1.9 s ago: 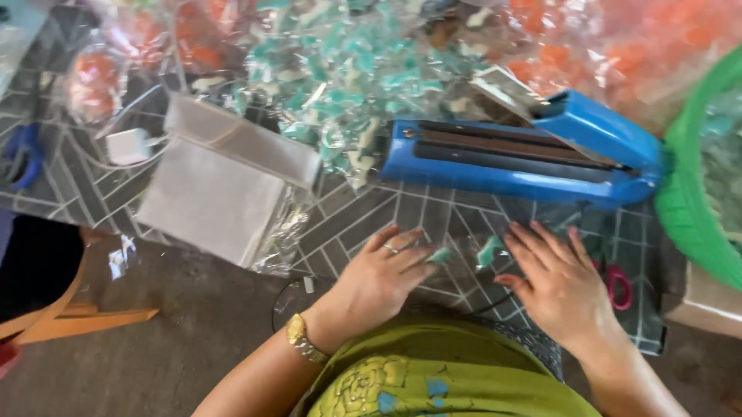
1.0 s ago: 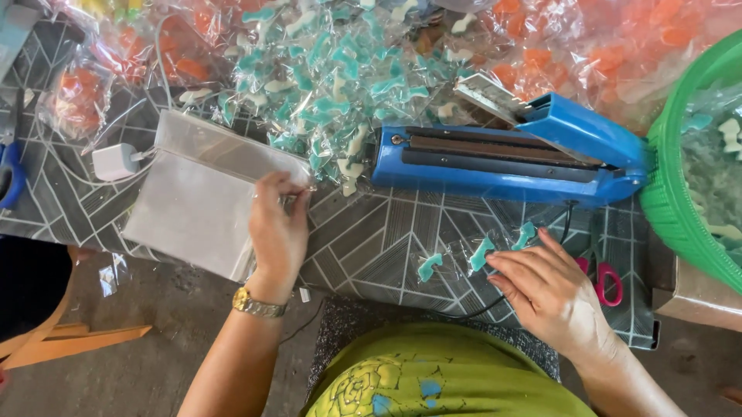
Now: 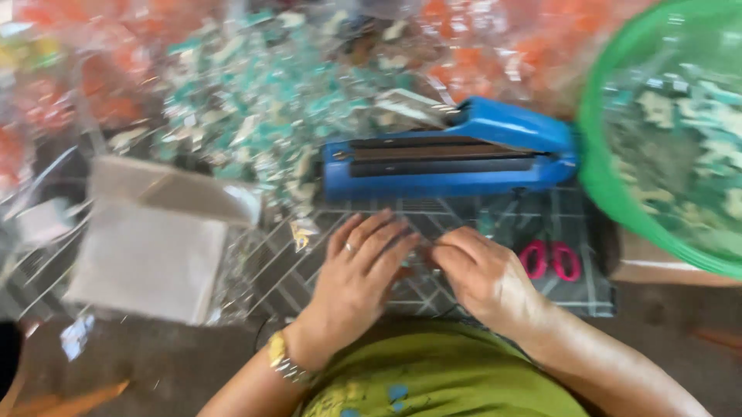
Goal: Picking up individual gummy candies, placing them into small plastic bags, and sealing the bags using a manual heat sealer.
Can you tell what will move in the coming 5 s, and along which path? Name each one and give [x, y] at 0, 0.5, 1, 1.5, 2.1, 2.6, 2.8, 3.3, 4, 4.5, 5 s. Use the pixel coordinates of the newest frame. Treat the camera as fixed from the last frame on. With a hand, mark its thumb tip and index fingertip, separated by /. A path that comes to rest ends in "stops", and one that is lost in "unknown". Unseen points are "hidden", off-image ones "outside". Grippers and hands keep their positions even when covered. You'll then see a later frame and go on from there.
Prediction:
narrow clear plastic bag: [412, 257] [485, 254] [481, 238] [497, 228] [499, 236] [510, 250] [512, 237] [496, 232] [476, 234] [418, 144] [397, 189]
teal and white gummy candy: hidden hidden hidden hidden [629, 196] [534, 239] [506, 242] [499, 241] [411, 262] [435, 247] [429, 250]
left hand: [410, 262]/[416, 236] [465, 266]/[462, 275] [459, 250]/[466, 237] [468, 237]/[482, 228] [469, 242]/[483, 224] [484, 254]/[498, 251] [477, 251]/[490, 226] [484, 264]/[488, 220] [452, 268]/[460, 250] [440, 248]/[438, 226] [423, 241]/[421, 230]
right hand: [450, 251]/[436, 260] [514, 268]/[506, 254] [588, 225]/[598, 201] [691, 206]/[670, 199] [654, 207]/[647, 197] [565, 249]/[556, 233] [586, 241]/[576, 221] [524, 235]/[516, 227] [531, 224]/[530, 220] [435, 248]/[433, 246] [436, 265]/[433, 258]

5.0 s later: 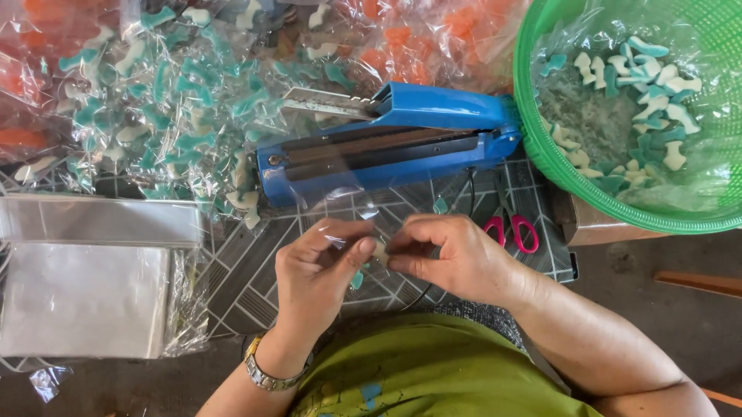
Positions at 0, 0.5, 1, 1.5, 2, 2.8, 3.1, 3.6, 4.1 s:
narrow clear plastic bag: [336, 191] [342, 183] [372, 181] [361, 169] [393, 148] [399, 164] stops
teal and white gummy candy: [379, 250] [380, 251] [381, 253] [389, 230] [400, 172] [401, 162] stops
left hand: [371, 242]/[368, 230] [386, 246]/[378, 230] [390, 267]/[372, 228] [389, 249]/[385, 241] [410, 182]/[407, 204] [412, 169]/[412, 189] [415, 178]/[409, 197] [401, 178]/[405, 199] [404, 178]/[411, 197]
right hand: [389, 264]/[385, 258] [375, 265]/[380, 271] [390, 250]/[394, 246] [388, 210]/[397, 184] [451, 49]/[460, 60] [332, 94]/[347, 22] [335, 93]/[348, 41] [336, 99]/[345, 44] [336, 99]/[346, 44]

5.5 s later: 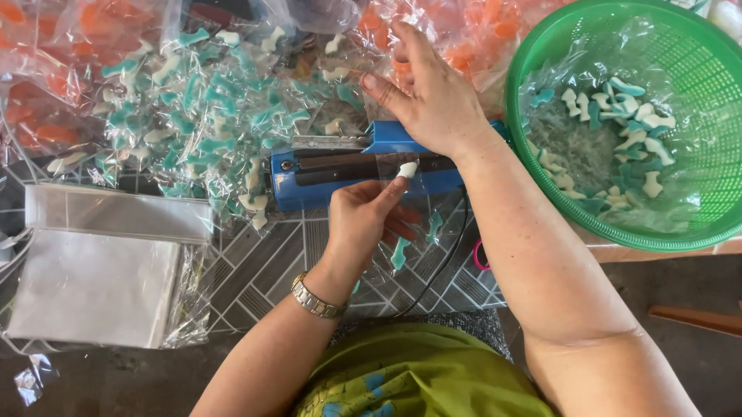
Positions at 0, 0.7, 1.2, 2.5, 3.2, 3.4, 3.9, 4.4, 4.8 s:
narrow clear plastic bag: [401, 168] [404, 181] [404, 183] [405, 182] [409, 175] [404, 180] [400, 200] [393, 171] [408, 189]
teal and white gummy candy: [407, 170] [410, 187] [408, 189] [413, 184] [417, 184] [413, 210] [413, 262] [403, 263] [403, 263]
left hand: [404, 178]/[409, 199] [407, 199]/[413, 215] [411, 198]/[415, 209] [407, 188]/[409, 190] [411, 192]/[407, 167] [407, 219]/[405, 194] [405, 240]/[398, 218] [401, 198]/[403, 186] [404, 198]/[402, 189]
right hand: [369, 77]/[393, 23] [350, 102]/[382, 38] [352, 109]/[372, 64] [351, 111]/[374, 70] [370, 77]/[389, 29] [381, 68]/[406, 9] [419, 244]/[417, 247] [584, 105]/[583, 104] [584, 122]/[579, 110]

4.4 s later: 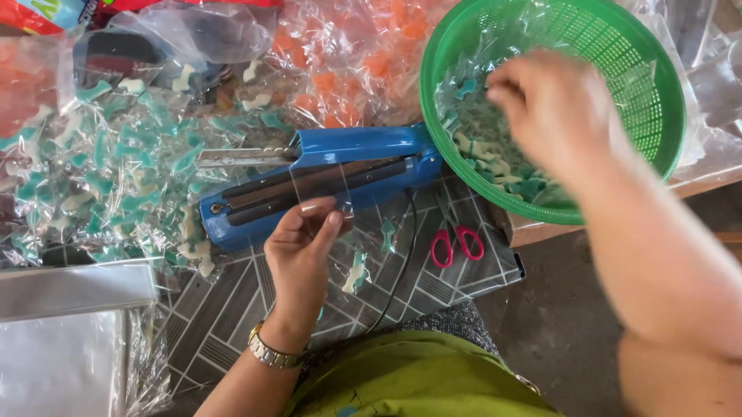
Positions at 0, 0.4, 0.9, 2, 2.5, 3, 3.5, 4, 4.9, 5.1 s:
narrow clear plastic bag: [322, 191] [340, 206] [350, 215] [342, 219] [343, 223] [355, 222] [344, 229] [334, 228] [316, 206] [314, 208]
teal and white gummy candy: hidden hidden [391, 159] [345, 226] [346, 237] [348, 257] [338, 255] [347, 260] [346, 262] [340, 263]
left hand: [336, 216]/[335, 204] [339, 216]/[335, 207] [349, 232]/[352, 212] [337, 232]/[336, 208] [343, 247]/[337, 215] [363, 277]/[336, 222] [350, 268]/[318, 223] [354, 264]/[345, 259] [353, 273]/[348, 261] [351, 267]/[346, 258]
right hand: [492, 93]/[493, 91] [507, 104]/[501, 93] [389, 159]/[397, 142] [345, 234]/[341, 202] [356, 224]/[344, 205] [342, 240]/[342, 236] [348, 244]/[346, 244] [340, 248]/[334, 242] [336, 248]/[338, 204] [333, 250]/[331, 198]

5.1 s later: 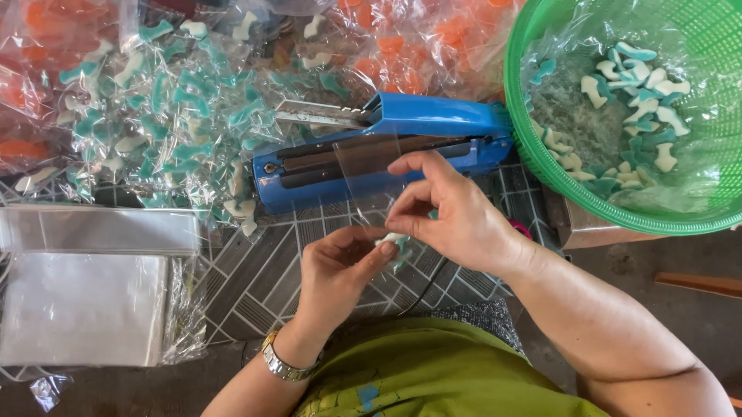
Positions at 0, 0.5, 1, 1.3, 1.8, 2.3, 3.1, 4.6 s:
narrow clear plastic bag: [371, 180] [372, 170] [366, 158] [386, 153] [389, 169] [390, 170] [389, 170] [389, 160]
teal and white gummy candy: [391, 240] [370, 205] [370, 181] [388, 166] stops
left hand: [402, 246]/[395, 236] [387, 205]/[382, 215] [378, 201]/[377, 203] [385, 185]/[392, 202] [387, 186]/[391, 193] [400, 204]/[397, 192] [399, 205]/[398, 188] [393, 192]/[390, 181]
right hand: [387, 226]/[390, 171] [364, 226]/[366, 193] [378, 233]/[374, 181] [366, 29]/outside [324, 91]/[342, 42] [326, 96]/[340, 56] [329, 102]/[347, 65] [434, 173]/[400, 142]

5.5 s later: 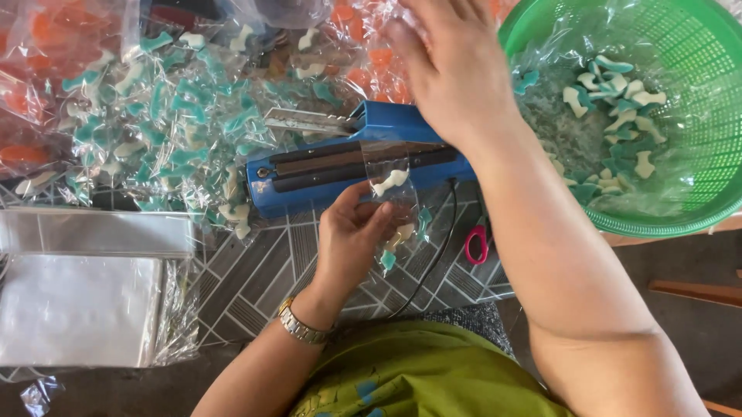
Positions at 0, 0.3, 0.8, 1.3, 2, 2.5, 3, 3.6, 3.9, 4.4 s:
narrow clear plastic bag: [387, 169] [390, 173] [391, 179] [392, 180] [393, 178] [392, 165] [403, 178] [378, 177] [397, 188] [385, 198]
teal and white gummy candy: [390, 182] [391, 181] [391, 180] [391, 179] [393, 181] [397, 179] [405, 218] [392, 228] stops
left hand: [391, 206]/[385, 183] [394, 203]/[390, 183] [398, 203]/[389, 192] [397, 199]/[388, 191] [395, 197]/[387, 188] [398, 189]/[395, 174] [409, 243]/[394, 196] [395, 193]/[394, 191] [403, 199]/[398, 200] [404, 203]/[395, 177]
right hand: [395, 25]/[394, 1] [350, 64]/[364, 34] [343, 84]/[359, 72] [347, 83]/[359, 73] [355, 77]/[360, 76] [456, 108]/[447, 82] [405, 229]/[408, 228] [577, 108]/[575, 102] [552, 102]/[527, 81] [523, 136]/[499, 129]

